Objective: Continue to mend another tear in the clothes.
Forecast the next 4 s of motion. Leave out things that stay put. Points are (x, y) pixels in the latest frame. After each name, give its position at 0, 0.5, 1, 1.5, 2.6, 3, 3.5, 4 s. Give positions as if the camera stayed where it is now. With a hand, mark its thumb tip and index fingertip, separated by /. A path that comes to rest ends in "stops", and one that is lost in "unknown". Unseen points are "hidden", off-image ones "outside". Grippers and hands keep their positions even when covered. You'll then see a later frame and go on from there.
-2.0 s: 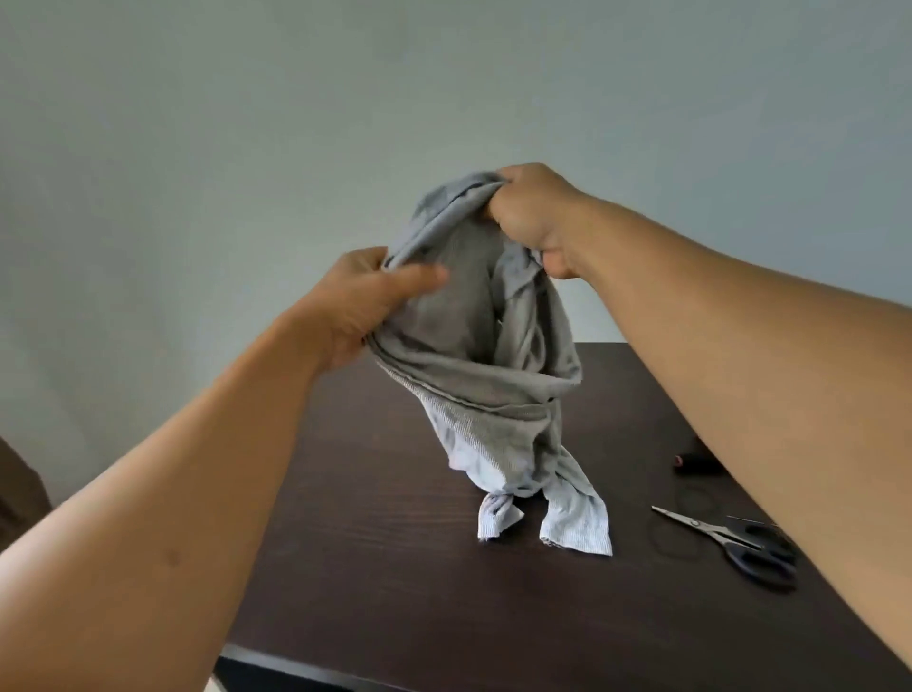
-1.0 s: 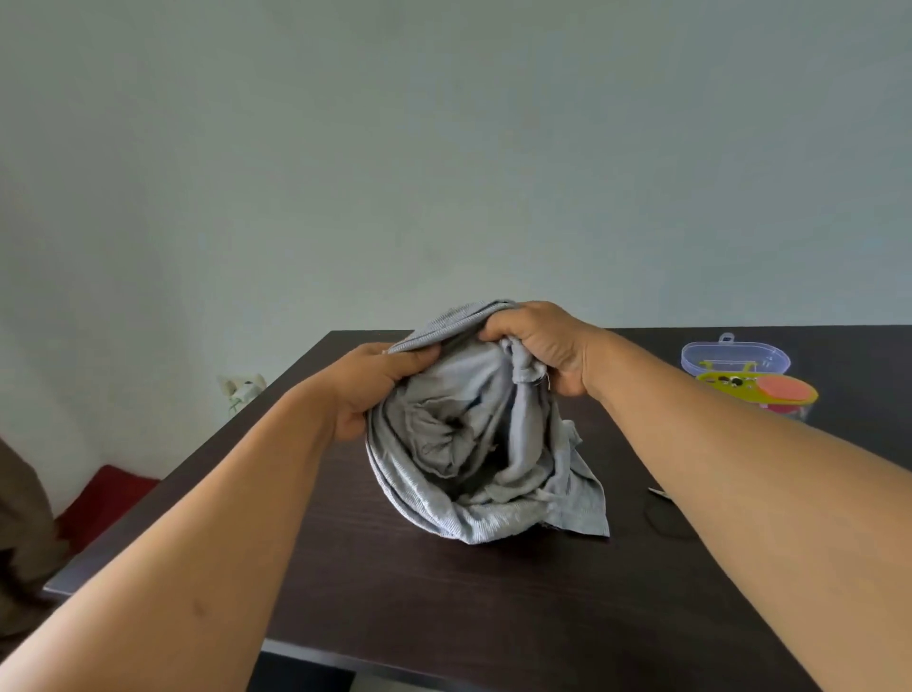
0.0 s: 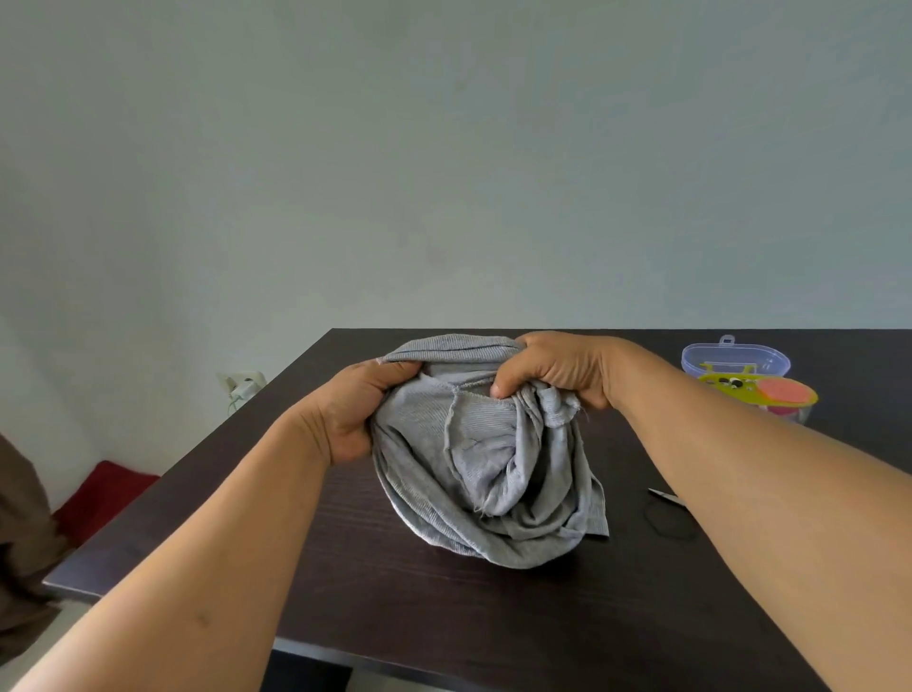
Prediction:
grey garment: (484, 449) (494, 451) (478, 438) (464, 403) (489, 463) (497, 473) (499, 484) (502, 488)
left hand: (426, 369)/(448, 373) (434, 355)/(456, 362) (402, 349)/(425, 357) (359, 316)/(375, 314) (463, 414)/(481, 419) (456, 408)/(490, 425) (473, 413)/(493, 417) (497, 428)/(502, 438)
right hand: (492, 405)/(479, 399) (472, 379)/(465, 386) (484, 363)/(482, 358) (492, 329)/(494, 317) (476, 395)/(479, 388) (503, 398)/(489, 367) (502, 439)/(488, 441) (553, 428)/(532, 422)

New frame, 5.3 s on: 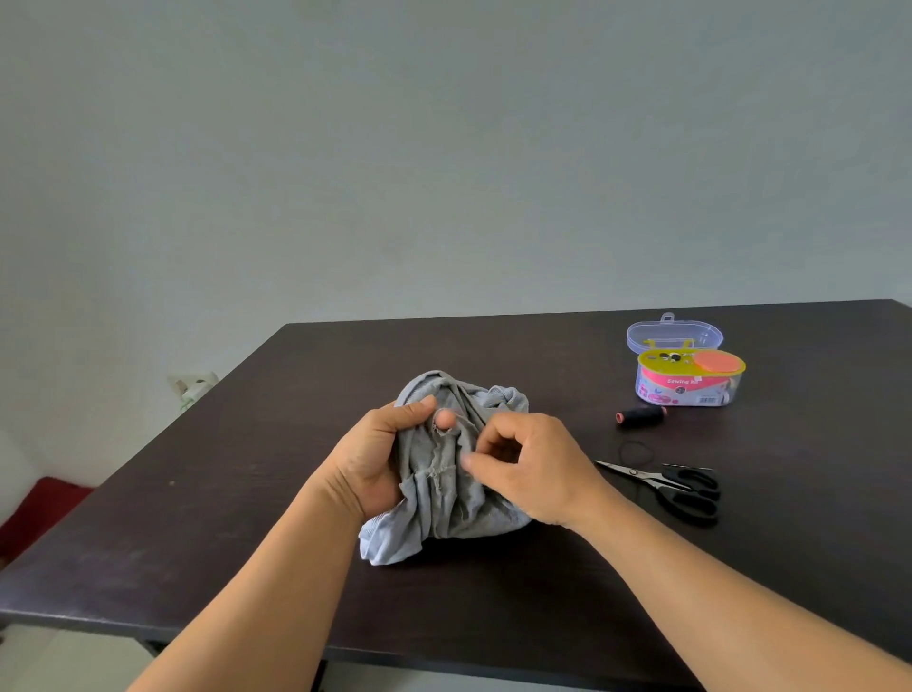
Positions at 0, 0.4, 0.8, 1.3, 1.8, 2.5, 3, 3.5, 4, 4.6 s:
grey garment: (447, 471) (447, 474) (448, 481) (451, 463) (431, 477) (439, 479) (438, 481) (449, 469) (475, 477) (480, 480)
left hand: (440, 405)/(453, 418) (442, 408)/(464, 413) (429, 394)/(417, 390) (436, 358)/(444, 371) (428, 369)/(443, 371) (402, 410)/(438, 375) (408, 415)/(444, 384) (463, 377)/(449, 388) (466, 401)/(467, 414) (465, 411)/(463, 424)
right hand: (465, 452)/(480, 461) (470, 411)/(464, 420) (480, 404)/(476, 418) (480, 333)/(474, 345) (440, 431)/(463, 450) (441, 411)/(448, 420) (439, 429)/(440, 421) (467, 363)/(468, 368) (489, 410)/(487, 412) (486, 420)/(483, 416)

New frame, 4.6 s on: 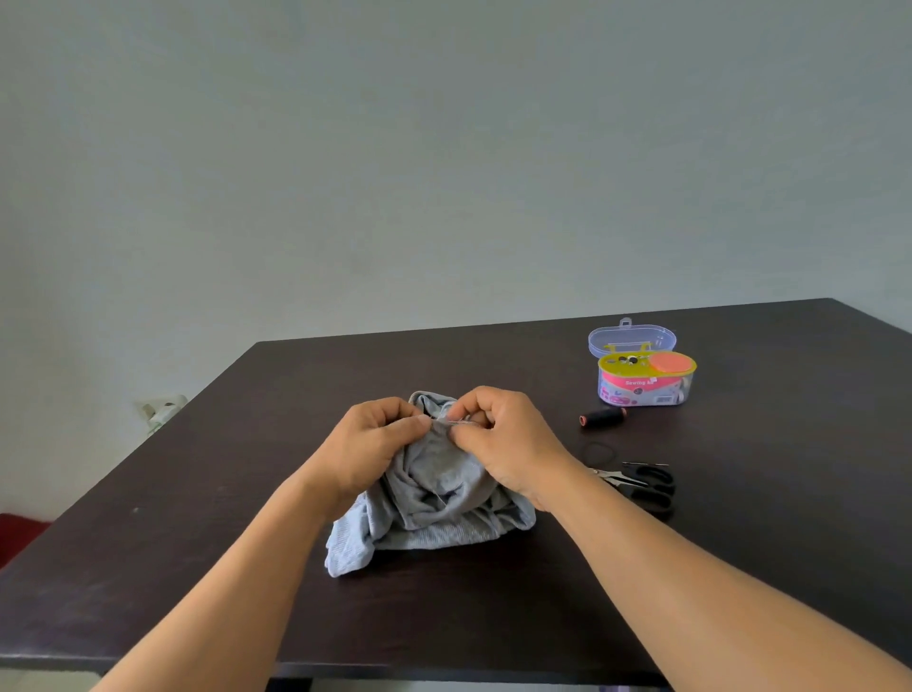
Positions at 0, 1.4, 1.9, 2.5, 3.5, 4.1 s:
grey garment: (435, 485) (493, 488) stops
needle with black thread: (644, 464) (644, 464) (638, 464) (636, 416) (606, 386) (552, 410)
left hand: (430, 421)/(429, 434) (610, 472)/(616, 468) (602, 477)/(616, 474) (619, 442)/(620, 397) (449, 318)/(450, 315) (524, 370)/(540, 379)
right hand: (451, 429)/(448, 425) (655, 454)/(641, 457) (642, 455)/(640, 463) (633, 404)/(637, 417) (609, 395)/(611, 405) (643, 367)/(620, 363)

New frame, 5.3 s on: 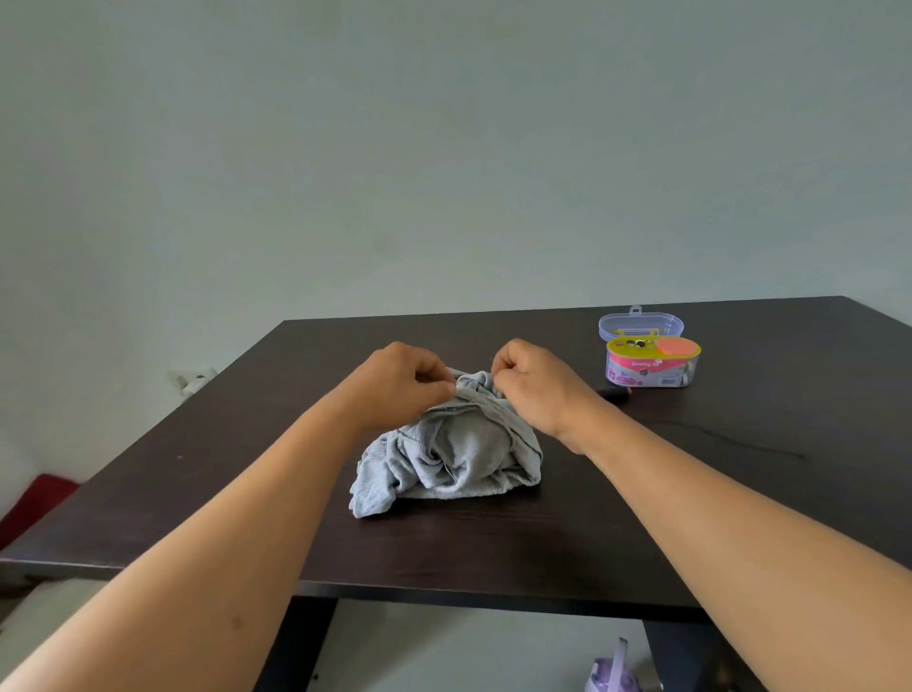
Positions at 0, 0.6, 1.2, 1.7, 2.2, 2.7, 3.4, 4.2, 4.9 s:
grey garment: (452, 445) (442, 442) (437, 426) (429, 429) (433, 432) (439, 432) stops
needle with black thread: (493, 382) (469, 387) (455, 368) (446, 366) (445, 376) (445, 367) (452, 374) (453, 342) (445, 351)
left hand: (454, 387)/(457, 389) (439, 390)/(436, 399) (429, 362)/(435, 368) (426, 378)/(424, 379) (434, 370)/(436, 383) (429, 351)/(433, 365) (432, 349)/(437, 364) (441, 342)/(447, 352) (428, 343)/(435, 356)
right hand: (504, 373)/(491, 380) (474, 384)/(464, 394) (463, 374)/(458, 380) (453, 361)/(441, 372) (456, 372)/(447, 382) (453, 370)/(436, 361) (452, 380)/(434, 373) (454, 346)/(451, 330) (469, 355)/(447, 353)

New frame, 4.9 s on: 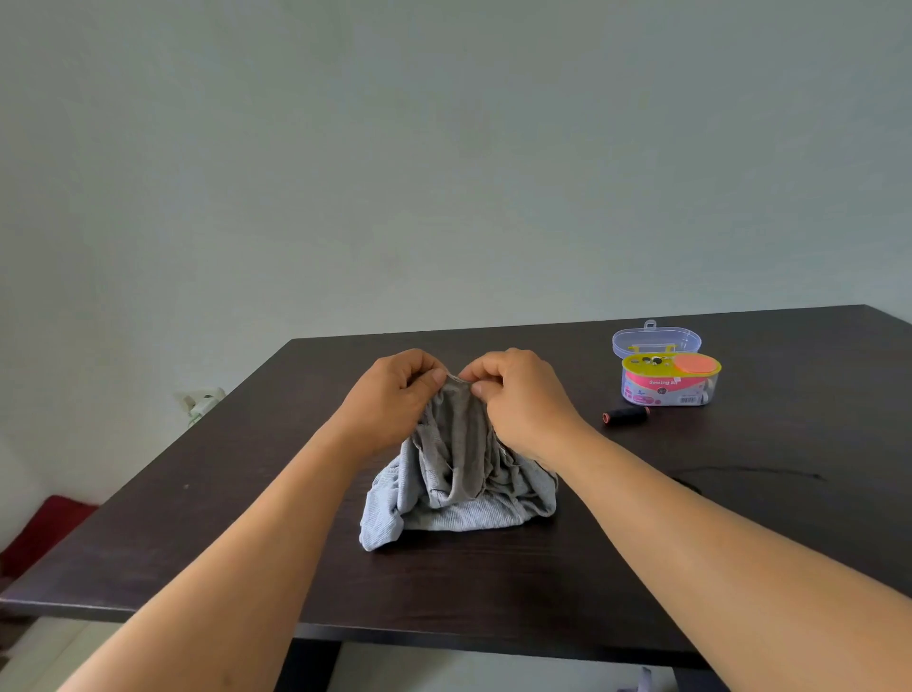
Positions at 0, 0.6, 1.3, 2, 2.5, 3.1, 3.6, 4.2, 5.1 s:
needle with black thread: (457, 377) (460, 382) (462, 384) (464, 376) (460, 381) (464, 384) (463, 380) (459, 357) (446, 389)
left hand: (439, 369)/(446, 382) (448, 375)/(456, 388) (446, 374)/(447, 389) (453, 377)/(461, 383) (444, 377)/(454, 388) (457, 389)/(465, 401) (455, 382)/(463, 397) (449, 385)/(451, 399) (441, 387)/(444, 400)
right hand: (482, 380)/(459, 379) (466, 387)/(458, 386) (476, 391)/(465, 396) (481, 378)/(465, 369) (481, 384)/(464, 388) (468, 393)/(461, 389) (473, 390)/(461, 375) (466, 338)/(455, 348) (445, 398)/(440, 390)

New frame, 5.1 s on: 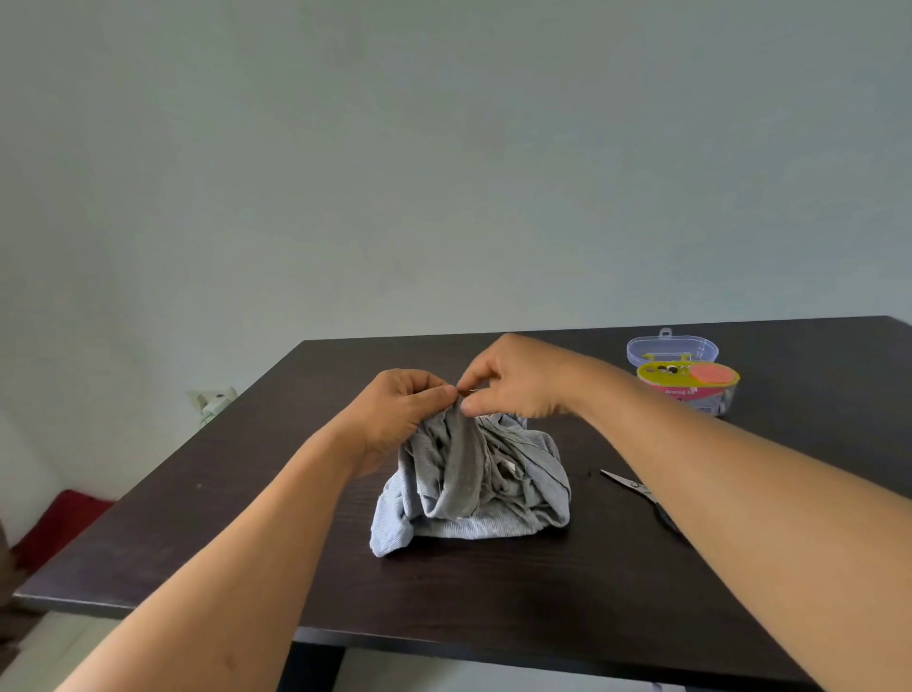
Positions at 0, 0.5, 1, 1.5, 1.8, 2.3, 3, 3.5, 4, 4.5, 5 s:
needle with black thread: (460, 395) (469, 368) (508, 315) (511, 323) (457, 366) (450, 399) (450, 398) (434, 363) (506, 324) (450, 410) (478, 407)
left hand: (456, 393)/(458, 406) (451, 392)/(452, 404) (455, 398)/(457, 411) (452, 402)/(451, 414) (450, 401)/(450, 411) (460, 408)/(452, 422) (453, 404)/(449, 418) (457, 442)/(453, 457) (443, 425)/(442, 437) (448, 421)/(448, 430) (441, 413)/(441, 421)
right hand: (460, 404)/(455, 396) (464, 359)/(475, 365) (521, 286)/(524, 298) (524, 304)/(531, 307) (468, 367)/(448, 366) (461, 395)/(465, 408) (456, 394)/(460, 405) (439, 354)/(441, 354) (522, 323)/(512, 328) (464, 422)/(432, 409) (490, 414)/(485, 422)

